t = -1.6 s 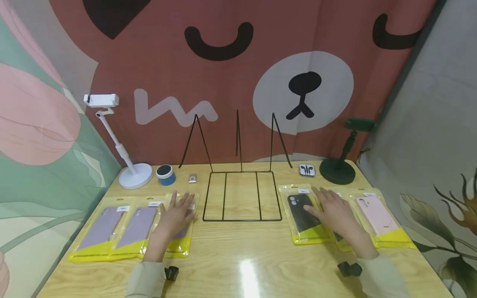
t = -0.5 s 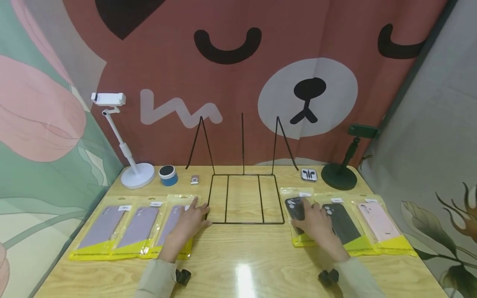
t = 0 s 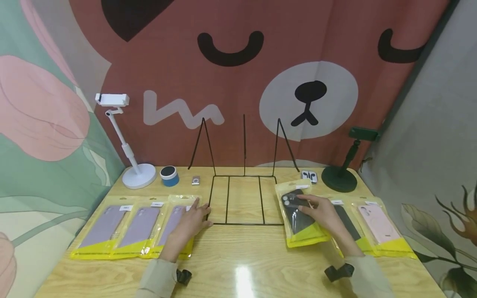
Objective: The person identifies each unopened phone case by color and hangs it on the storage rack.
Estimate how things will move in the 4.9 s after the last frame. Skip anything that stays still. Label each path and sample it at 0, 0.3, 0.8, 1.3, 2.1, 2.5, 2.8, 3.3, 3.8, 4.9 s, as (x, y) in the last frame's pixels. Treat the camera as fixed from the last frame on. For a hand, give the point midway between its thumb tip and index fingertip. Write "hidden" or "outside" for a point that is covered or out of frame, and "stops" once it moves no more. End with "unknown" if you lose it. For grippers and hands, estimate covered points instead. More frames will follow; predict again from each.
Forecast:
black phone case in yellow pouch: (300, 214) (281, 210) (254, 195) (244, 171) (242, 141) stops
black phone case in yellow pouch: (344, 223) (344, 223) (344, 223) (344, 223) (344, 223) (338, 223) (338, 224) (332, 226) (317, 230) (277, 213)
right hand: (300, 202) (286, 200) (261, 192) (254, 168) (283, 180) (331, 216) (332, 218) (329, 216) (331, 216) (294, 203)

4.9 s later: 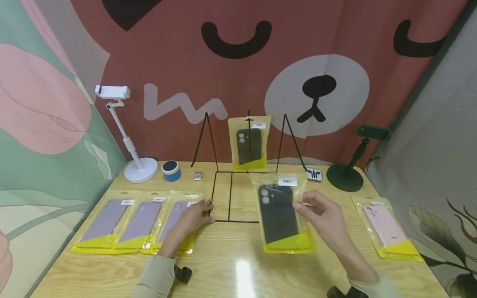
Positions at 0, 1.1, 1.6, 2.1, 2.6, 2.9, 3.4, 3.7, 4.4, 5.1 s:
black phone case in yellow pouch: (281, 214) (251, 161) (248, 155) stops
pink phone case in yellow pouch: (385, 227) (385, 227) (385, 227) (381, 225) (358, 223) (331, 217) (311, 207) (302, 191) (284, 153) (284, 153)
right hand: (298, 204) (266, 155) (326, 183) (384, 227) (367, 212) (347, 214) (328, 209) (318, 189) (309, 176) (282, 211)

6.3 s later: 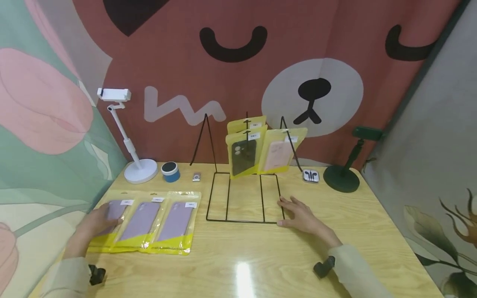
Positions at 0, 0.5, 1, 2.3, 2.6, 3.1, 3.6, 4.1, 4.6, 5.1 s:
purple phone case in yellow pouch: (109, 220) (104, 217) (121, 193) (196, 174) (202, 153) (207, 144) stops
purple phone case in yellow pouch: (140, 221) (140, 221) (140, 221) (140, 221) (140, 221) (140, 221) (144, 221) (138, 223) (125, 211) (137, 190)
left hand: (116, 212) (105, 207) (111, 185) (187, 168) (194, 146) (179, 147) (147, 212) (140, 213) (121, 195) (121, 186)

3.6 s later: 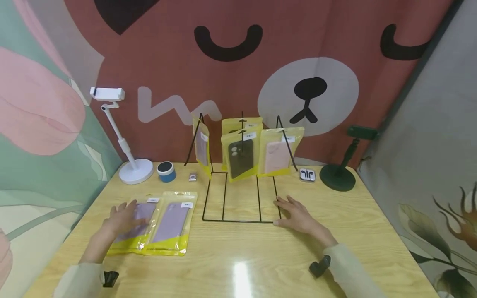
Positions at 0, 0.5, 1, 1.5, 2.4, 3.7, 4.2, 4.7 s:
purple phone case in yellow pouch: (139, 222) (132, 224) (118, 212) (130, 190) (181, 201) (202, 153) stops
left hand: (143, 213) (135, 214) (115, 196) (115, 187) (165, 197) (175, 177) (177, 218) (172, 218)

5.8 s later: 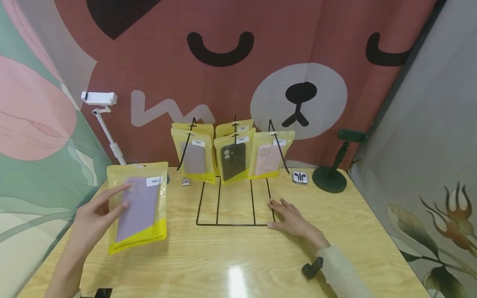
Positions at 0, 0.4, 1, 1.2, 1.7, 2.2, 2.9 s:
purple phone case in yellow pouch: (139, 206) (158, 205) (178, 203) (180, 199) (175, 202) (178, 202) hidden
left hand: (128, 197) (140, 201) (162, 193) stops

